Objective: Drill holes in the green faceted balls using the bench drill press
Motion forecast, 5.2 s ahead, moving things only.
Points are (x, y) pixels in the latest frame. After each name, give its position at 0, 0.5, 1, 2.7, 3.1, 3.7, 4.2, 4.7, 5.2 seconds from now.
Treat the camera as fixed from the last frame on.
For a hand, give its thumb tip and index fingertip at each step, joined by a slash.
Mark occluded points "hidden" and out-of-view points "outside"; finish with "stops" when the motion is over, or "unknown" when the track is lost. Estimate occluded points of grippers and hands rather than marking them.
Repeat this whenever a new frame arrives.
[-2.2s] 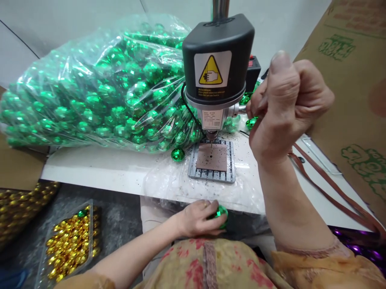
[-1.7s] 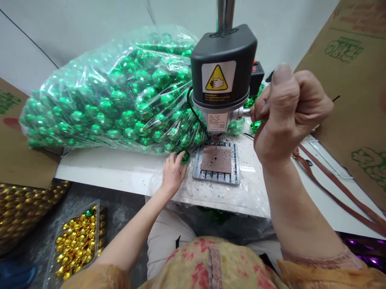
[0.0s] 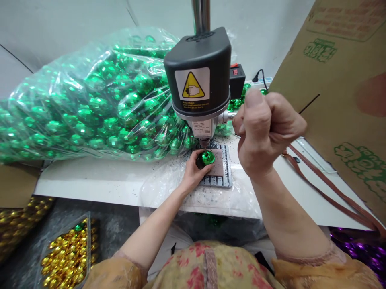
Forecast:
drill press feed lever with red knob: (234, 116) (232, 119) (233, 122) (270, 97) (271, 95) (241, 110) (243, 108) (238, 112) (234, 117)
green faceted ball: hidden hidden hidden hidden hidden (193, 159) (203, 156) (206, 158) (207, 158)
right hand: (250, 92)/(252, 135) (248, 123)/(254, 149) (241, 135)/(251, 157) (252, 54)/(262, 106) (252, 55)/(263, 107) (252, 62)/(256, 111) (254, 60)/(256, 113) (251, 76)/(253, 124) (245, 120)/(254, 150)

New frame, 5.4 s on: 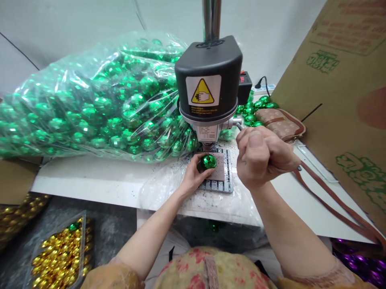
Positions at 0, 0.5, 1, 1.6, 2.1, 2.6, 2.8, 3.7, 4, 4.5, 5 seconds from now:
drill press feed lever with red knob: (239, 126) (239, 129) (241, 124) (244, 123) (283, 115) (277, 117) (279, 120) (248, 119) (249, 118) (248, 117) (241, 123)
green faceted ball: (209, 162) (209, 162) (208, 163) (216, 228) hidden hidden hidden hidden hidden hidden hidden
green faceted ball: hidden hidden hidden hidden hidden (263, 123) (272, 156) (199, 158) (205, 158) (209, 161) (209, 162)
left hand: (215, 167)/(207, 154) (215, 168)/(208, 154) (214, 168)/(205, 155) (220, 244)/(222, 236) unknown
right hand: (250, 134)/(259, 161) (244, 144)/(256, 165) (259, 102)/(257, 140) (268, 75)/(266, 124) (269, 80)/(269, 126) (262, 84)/(266, 127) (259, 90)/(268, 130) (266, 90)/(262, 133) (266, 90)/(261, 132) (265, 87)/(260, 133) (252, 125)/(262, 155)

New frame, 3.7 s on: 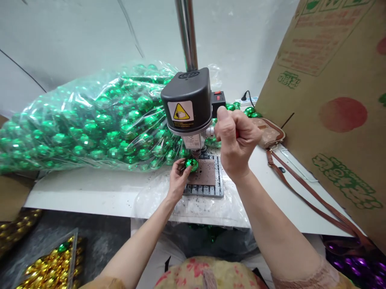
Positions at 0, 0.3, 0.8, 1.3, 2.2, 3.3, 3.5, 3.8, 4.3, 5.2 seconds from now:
drill press feed lever with red knob: (215, 131) (215, 130) (214, 130) (213, 134) (214, 138) (214, 133) (218, 129) (235, 123) (230, 124) (234, 126)
green faceted ball: (191, 165) (197, 165) (200, 167) (201, 168) (201, 168) (207, 235) hidden hidden hidden hidden
left hand: (191, 164)/(185, 159) (199, 167)/(191, 156) (206, 173)/(198, 161) (206, 173)/(199, 161) (206, 174)/(199, 161) (205, 249)/(216, 245) (222, 208)/(236, 203) unknown
right hand: (221, 112)/(227, 140) (220, 112)/(227, 140) (220, 110)/(226, 140) (218, 135)/(232, 158) (217, 148)/(231, 166) (220, 102)/(229, 133) (218, 101)/(230, 131) (217, 100)/(231, 130) (212, 101)/(231, 129) (221, 102)/(231, 133)

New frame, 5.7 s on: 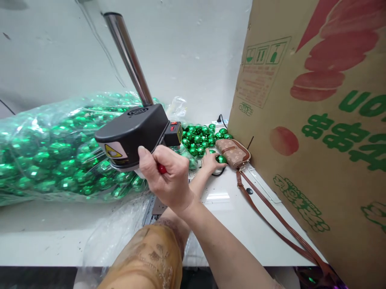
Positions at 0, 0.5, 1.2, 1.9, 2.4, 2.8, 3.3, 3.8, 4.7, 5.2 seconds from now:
drill press feed lever with red knob: (162, 169) (163, 169) (142, 177) (143, 176) (142, 176) (145, 174) (153, 166) (145, 174) (154, 173) (155, 175)
green faceted ball: (221, 159) (205, 243) (137, 220) (145, 201) (160, 196) (166, 194) (168, 196) stops
green faceted ball: hidden (196, 238) (124, 227) (115, 241) stops
green faceted ball: hidden (191, 220) (121, 210) (118, 221) stops
left hand: (229, 157)/(222, 151) (209, 257)/(206, 224) (140, 224)/(135, 210) (145, 204)/(143, 191) (160, 198)/(156, 190) (168, 199)/(164, 187) (171, 202)/(166, 189) stops
right hand: (140, 152)/(161, 173) (139, 154)/(163, 176) (142, 155)/(158, 180) (145, 154)/(160, 178) (140, 156)/(162, 176) (141, 154)/(164, 173) (145, 120)/(157, 148) (143, 146)/(160, 173) (152, 180)/(174, 199) (152, 192)/(172, 206)

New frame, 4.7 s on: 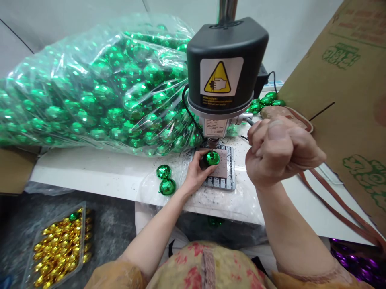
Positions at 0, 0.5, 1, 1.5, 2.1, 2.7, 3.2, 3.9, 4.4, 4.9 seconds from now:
drill press feed lever with red knob: (250, 121) (251, 124) (254, 119) (254, 122) (254, 123) (260, 119) (260, 117) (258, 109) stops
green faceted ball: (212, 158) (212, 158) (211, 159) (209, 227) hidden hidden hidden hidden hidden hidden
green faceted ball: (168, 187) (168, 187) (168, 187) (168, 187) (173, 187) (206, 157) (206, 156) (210, 154) (212, 158) (212, 158)
left hand: (218, 164)/(210, 152) (218, 164)/(210, 152) (217, 163)/(209, 151) (209, 239)/(218, 239) (178, 191)/(174, 177) (207, 160)/(199, 152) (211, 160)/(204, 149) (214, 159)/(207, 146) (217, 163)/(210, 150) (217, 163)/(210, 150)
right hand: (267, 126)/(274, 157) (258, 143)/(268, 165) (280, 103)/(271, 144) (299, 64)/(288, 116) (300, 70)/(287, 119) (305, 66)/(282, 122) (301, 54)/(285, 115) outside/(287, 60) outside/(286, 63) outside/(285, 64)

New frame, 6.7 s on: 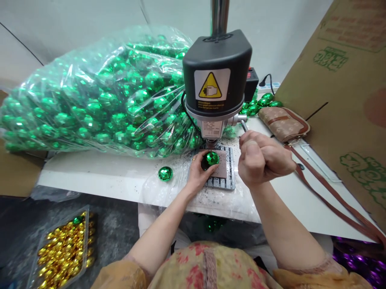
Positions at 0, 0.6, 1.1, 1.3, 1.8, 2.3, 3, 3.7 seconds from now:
green faceted ball: (212, 159) (219, 215) hidden hidden hidden hidden hidden hidden
green faceted ball: (165, 173) (165, 173) (165, 173) (167, 173) (198, 158) (207, 155) (210, 157) (212, 158)
left hand: (216, 164)/(210, 151) (229, 227)/(220, 202) (171, 186)/(169, 175) (165, 168)/(165, 164) (199, 158)/(191, 151) (211, 161)/(203, 148) (214, 162)/(207, 149) (217, 165)/(210, 152)
right hand: (246, 145)/(256, 165) (276, 65)/(277, 113) (278, 66)/(273, 115) (282, 68)/(274, 116) (278, 75)/(271, 123) (274, 74)/(272, 122) (275, 73)/(272, 121) (269, 101)/(264, 142)

